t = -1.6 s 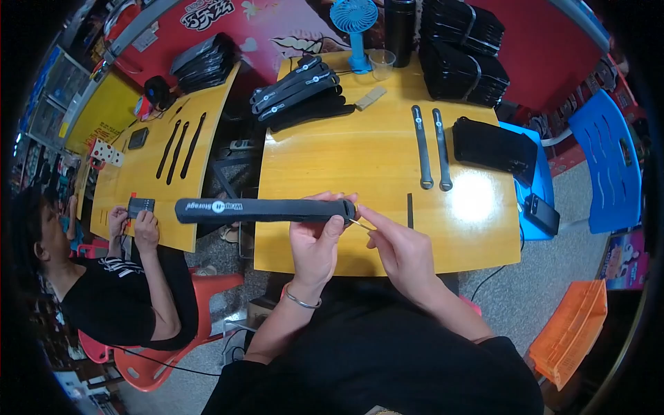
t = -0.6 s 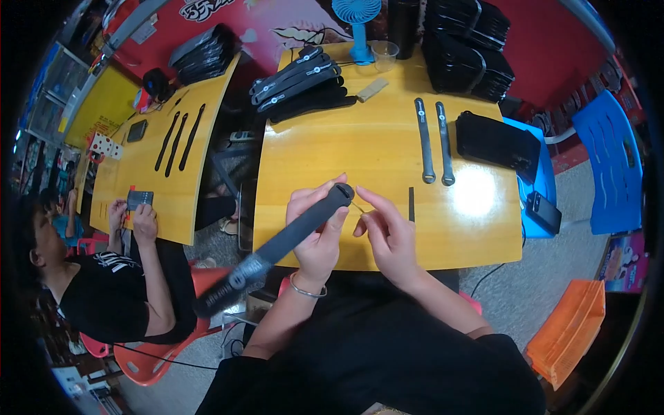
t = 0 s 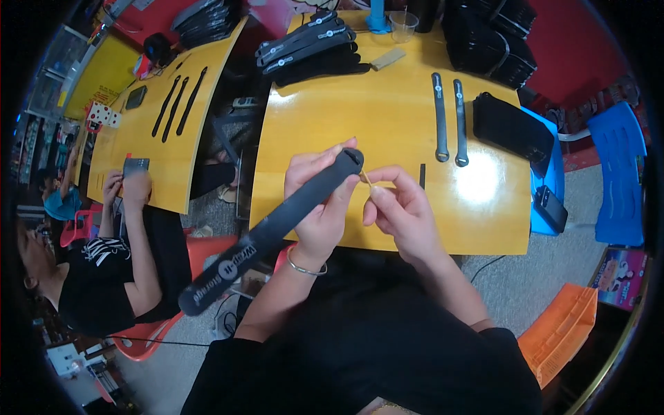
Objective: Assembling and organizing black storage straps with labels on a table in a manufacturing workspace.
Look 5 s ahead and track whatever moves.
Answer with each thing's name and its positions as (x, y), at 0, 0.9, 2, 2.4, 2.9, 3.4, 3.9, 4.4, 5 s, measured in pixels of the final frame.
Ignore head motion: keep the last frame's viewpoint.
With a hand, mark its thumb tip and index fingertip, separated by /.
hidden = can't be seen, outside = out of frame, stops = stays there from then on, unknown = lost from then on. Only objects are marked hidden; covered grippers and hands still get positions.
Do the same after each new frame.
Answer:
bunch of black labelled straps: (278, 226) (277, 220) (301, 132) (327, 123) (335, 131) (340, 148) (371, 204) (295, 190) (283, 145)
wooden toothpick: (367, 179) (365, 172) (356, 191) (362, 196) hidden hidden hidden hidden (414, 131)
black labelled strap: hidden hidden hidden hidden hidden hidden (418, 174) (450, 34) (415, 90)
left hand: (358, 174)/(336, 152) (360, 176)/(341, 153) (358, 200)/(359, 177) (360, 203)/(367, 171) (373, 190)/(375, 159) (364, 181)/(374, 160) (344, 247)/(357, 247) (272, 234)/(285, 224) (277, 185)/(299, 178)
right hand: (377, 196)/(368, 182) (375, 183)/(380, 154) (382, 191)/(370, 185) (393, 200)/(381, 187) (372, 199)/(370, 179) (379, 194)/(371, 186) (463, 134)/(456, 131) (505, 36)/(500, 22) (420, 135)/(424, 131)

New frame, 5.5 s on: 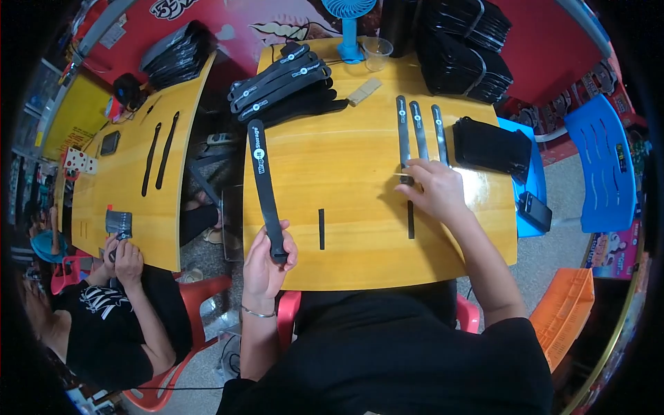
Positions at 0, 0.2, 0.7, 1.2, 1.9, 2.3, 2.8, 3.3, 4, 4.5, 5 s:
bunch of black labelled straps: (266, 191) (258, 187) (256, 185) (252, 197) (247, 248) (257, 291) (241, 267) (248, 216) (301, 168) (315, 167) (341, 187)
wooden toothpick: (403, 174) (397, 181) (379, 203) (353, 231) (358, 251) (351, 253) (353, 246) hidden hidden hidden hidden
left hand: (269, 231)/(287, 220) (264, 228)/(282, 216) (264, 225)/(279, 210) (310, 221)/(310, 203) (338, 245)/(323, 225) (342, 250)/(312, 238) (334, 244)/(309, 231) (338, 236)/(314, 216) (343, 234)/(332, 202) (345, 231)/(341, 210) (340, 255)/(344, 237)
right hand: (405, 183)/(414, 171) (397, 135)/(399, 128) (372, 88)/(372, 87) (372, 240)/(354, 215) (375, 257)/(360, 230) (366, 267)/(356, 233) (368, 251)/(356, 223) (349, 245)/(337, 220) (353, 233)/(350, 227) (358, 228)/(354, 225) (367, 239)/(364, 235)

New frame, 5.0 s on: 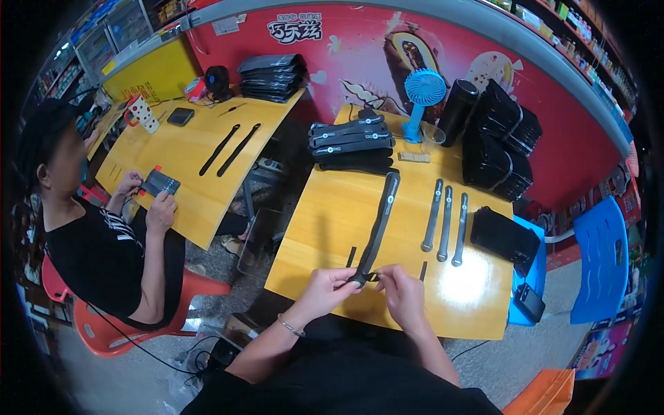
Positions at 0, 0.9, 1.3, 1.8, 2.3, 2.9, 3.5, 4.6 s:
bunch of black labelled straps: (379, 228) (381, 229) (387, 238) (375, 274) (275, 192) (227, 183) (264, 188) (309, 235)
black labelled strap: hidden hidden (389, 241) (499, 262) (473, 185) (423, 180) (424, 192) (423, 197)
left hand: (359, 281)/(367, 269) (379, 274)/(388, 265) (382, 290)/(382, 294) (325, 280)/(326, 269) (281, 241)/(289, 234) (249, 218)/(267, 216) (284, 229)/(296, 216) (372, 263)/(369, 243)
right hand: (386, 273)/(384, 270) (385, 281)/(384, 268) (409, 270)/(406, 269) (578, 241)/(572, 227) (516, 184)/(517, 171) (423, 208)/(424, 203) (412, 227)/(420, 221) (387, 279)/(387, 256)

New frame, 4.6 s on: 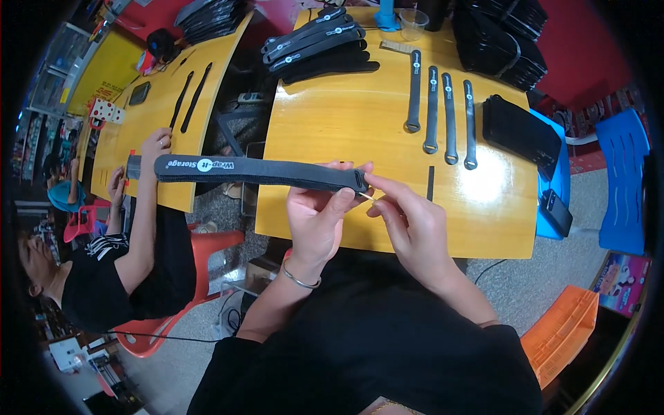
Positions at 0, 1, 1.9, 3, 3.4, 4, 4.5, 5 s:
bunch of black labelled straps: (262, 172) (307, 258) (293, 109) (321, 136) (329, 143) (403, 196) (356, 161) (351, 209)
wooden toothpick: (367, 197) (357, 180) (351, 173) (368, 198) hidden hidden hidden (528, 95)
black labelled strap: hidden hidden hidden hidden hidden (442, 189) (376, 201) (488, 114)
left hand: (353, 189)/(345, 161) (360, 192)/(341, 172) (362, 176)/(352, 146) (364, 213)/(350, 224) (357, 204)/(360, 224) (378, 254)/(366, 257) (367, 222)/(377, 223) (324, 231)/(318, 234)
right hand: (380, 205)/(374, 174) (367, 187)/(363, 160) (368, 179)/(362, 166) (396, 198)/(388, 190) (392, 223)/(385, 181) (470, 155)/(467, 155) (450, 190)/(446, 186) (588, 54)/(573, 34)

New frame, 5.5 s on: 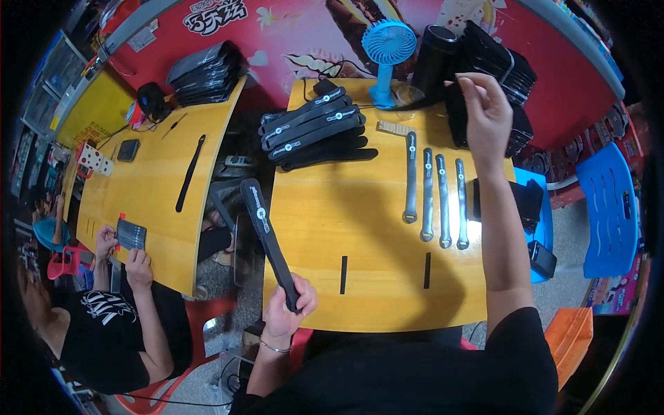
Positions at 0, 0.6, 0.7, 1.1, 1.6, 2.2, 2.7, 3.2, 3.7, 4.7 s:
bunch of black labelled straps: (270, 245) (277, 234) (278, 234) (294, 249) (292, 280) (315, 342) (322, 349) (315, 242) (333, 229) (355, 240)
wooden toothpick: (446, 206) (390, 200) (391, 202) (391, 239) (388, 298) (383, 298) (379, 291) (375, 282) (375, 286) (386, 299)
black labelled strap: (420, 103) (391, 157) (391, 161) stops
left hand: (280, 280)/(304, 288) (303, 264)/(314, 236) (312, 260)/(318, 230) (352, 271)/(347, 235) (370, 290)/(357, 252) (378, 296)/(369, 274) (382, 299)/(374, 286) (382, 287)/(368, 249) (378, 289)/(376, 257) (374, 316)/(357, 321)
right hand: (465, 79)/(461, 74) (397, 197)/(396, 191) (399, 202)/(397, 192) (412, 280)/(399, 264) (395, 301)/(394, 277) (390, 306)/(389, 279) (390, 300)/(390, 267) (395, 287)/(388, 277) (393, 288)/(386, 282) (412, 297)/(404, 294)

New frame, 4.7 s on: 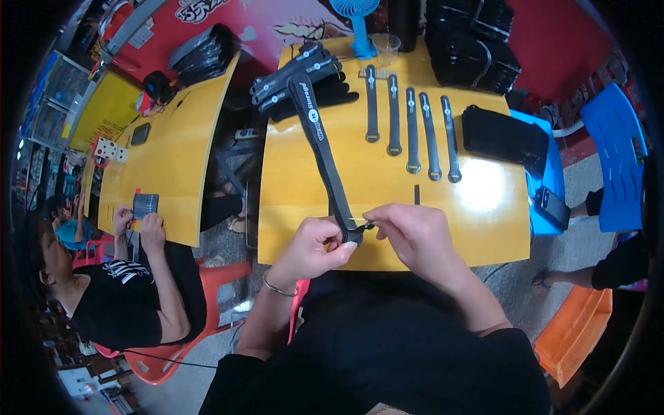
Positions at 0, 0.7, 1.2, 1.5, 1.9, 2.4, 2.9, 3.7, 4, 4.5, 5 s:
bunch of black labelled straps: (326, 162) (330, 162) (318, 188) (349, 245) (302, 258) (208, 205) (197, 209) (244, 190) (250, 197) (248, 212) (286, 265)
wooden toothpick: (359, 219) hidden hidden hidden (491, 146) (352, 192) (279, 216) (332, 221) (344, 218) (349, 218) (352, 215)
black labelled strap: hidden hidden (326, 223) (404, 200) (449, 98) (317, 120) (275, 170) stops
left hand: (355, 245)/(338, 251) (372, 244)/(361, 254) (365, 240)/(372, 228) (330, 281)/(334, 284) (287, 291)/(293, 293) (220, 229)/(240, 231) (208, 229)/(226, 220) (293, 205)/(288, 178) (315, 206)/(304, 176) (328, 208)/(312, 179) (343, 211)/(329, 192)
right hand: (388, 218)/(377, 213) (382, 227)/(375, 219) (376, 242)/(369, 237) (450, 151)/(441, 148) (525, 75)/(511, 62) (353, 95)/(347, 92) (289, 208)/(291, 204) (349, 220)/(335, 195) (361, 226)/(347, 201) (368, 226)/(362, 193) (367, 224)/(367, 186)

